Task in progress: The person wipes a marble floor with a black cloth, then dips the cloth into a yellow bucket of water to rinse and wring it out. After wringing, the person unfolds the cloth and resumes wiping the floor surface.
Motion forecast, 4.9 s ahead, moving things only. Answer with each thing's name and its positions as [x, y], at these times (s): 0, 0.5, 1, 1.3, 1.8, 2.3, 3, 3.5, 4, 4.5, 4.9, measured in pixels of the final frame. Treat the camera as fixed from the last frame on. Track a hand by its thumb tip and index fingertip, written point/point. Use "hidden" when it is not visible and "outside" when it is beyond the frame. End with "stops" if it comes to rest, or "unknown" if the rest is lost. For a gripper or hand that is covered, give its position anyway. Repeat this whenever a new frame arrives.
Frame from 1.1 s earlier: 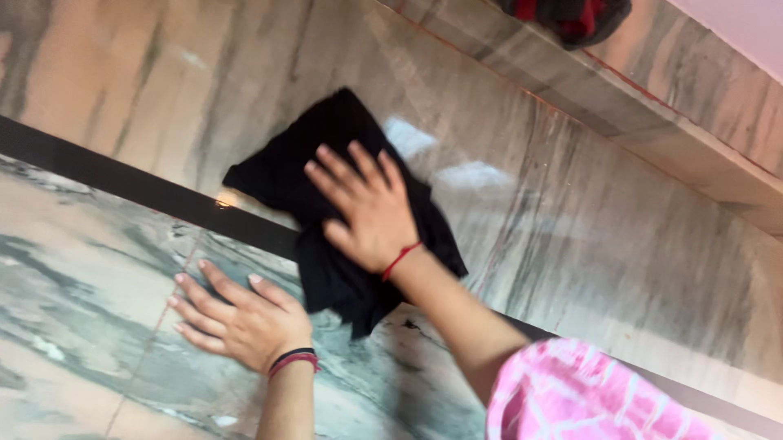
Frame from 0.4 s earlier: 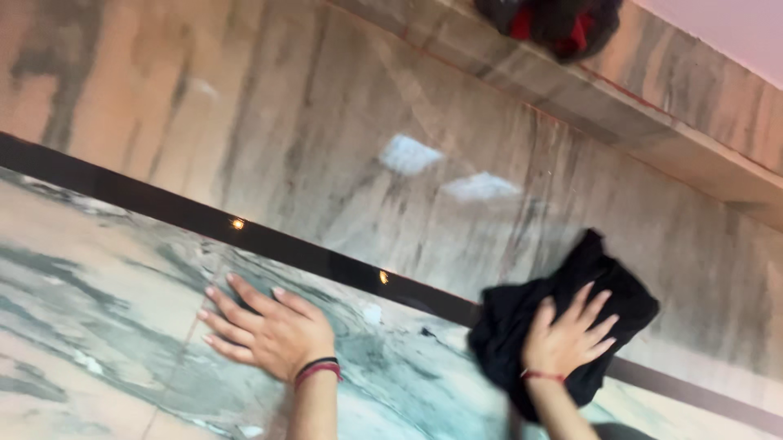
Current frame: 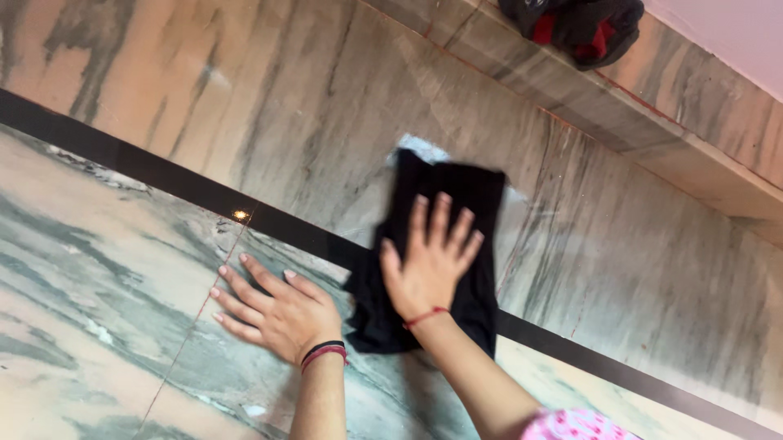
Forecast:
black cloth: [431, 251] [401, 248] [475, 261] [473, 259] [416, 236] [315, 169] [445, 227] [429, 250] [345, 184] [325, 169] [222, 71]
left hand: [288, 273]/[239, 257] [284, 273]/[236, 256] [283, 273]/[235, 255] [282, 273]/[232, 254] [284, 272]/[234, 254] [287, 273]/[237, 255] [283, 273]/[234, 255] [285, 272]/[234, 254] [285, 271]/[234, 253] [253, 248]/[200, 222] [255, 248]/[200, 221]
right hand: [385, 244]/[422, 198] [390, 278]/[378, 218] [446, 274]/[466, 217] [439, 280]/[462, 216] [355, 256]/[388, 177] [244, 199]/[271, 114] [432, 245]/[429, 191] [377, 252]/[406, 202] [290, 201]/[299, 143] [274, 196]/[265, 136] [204, 107]/[155, 58]

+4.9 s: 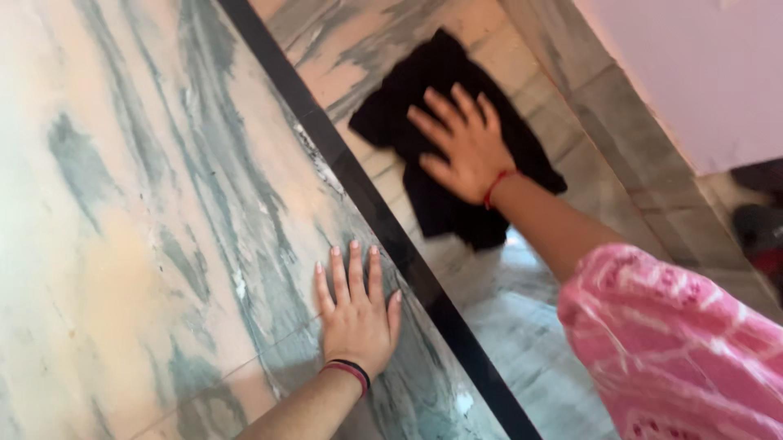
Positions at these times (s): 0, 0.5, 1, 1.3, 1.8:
black cloth: [455, 141] [454, 76] [551, 214] [479, 259] [433, 309]
left hand: [397, 292]/[370, 246] [395, 288]/[369, 245] [397, 290]/[371, 247] [393, 290]/[368, 246] [377, 322]/[356, 280]
right hand: [423, 158]/[415, 107] [427, 78]/[431, 30] [520, 218]/[539, 172] [438, 276]/[445, 228] [496, 310]/[503, 280]

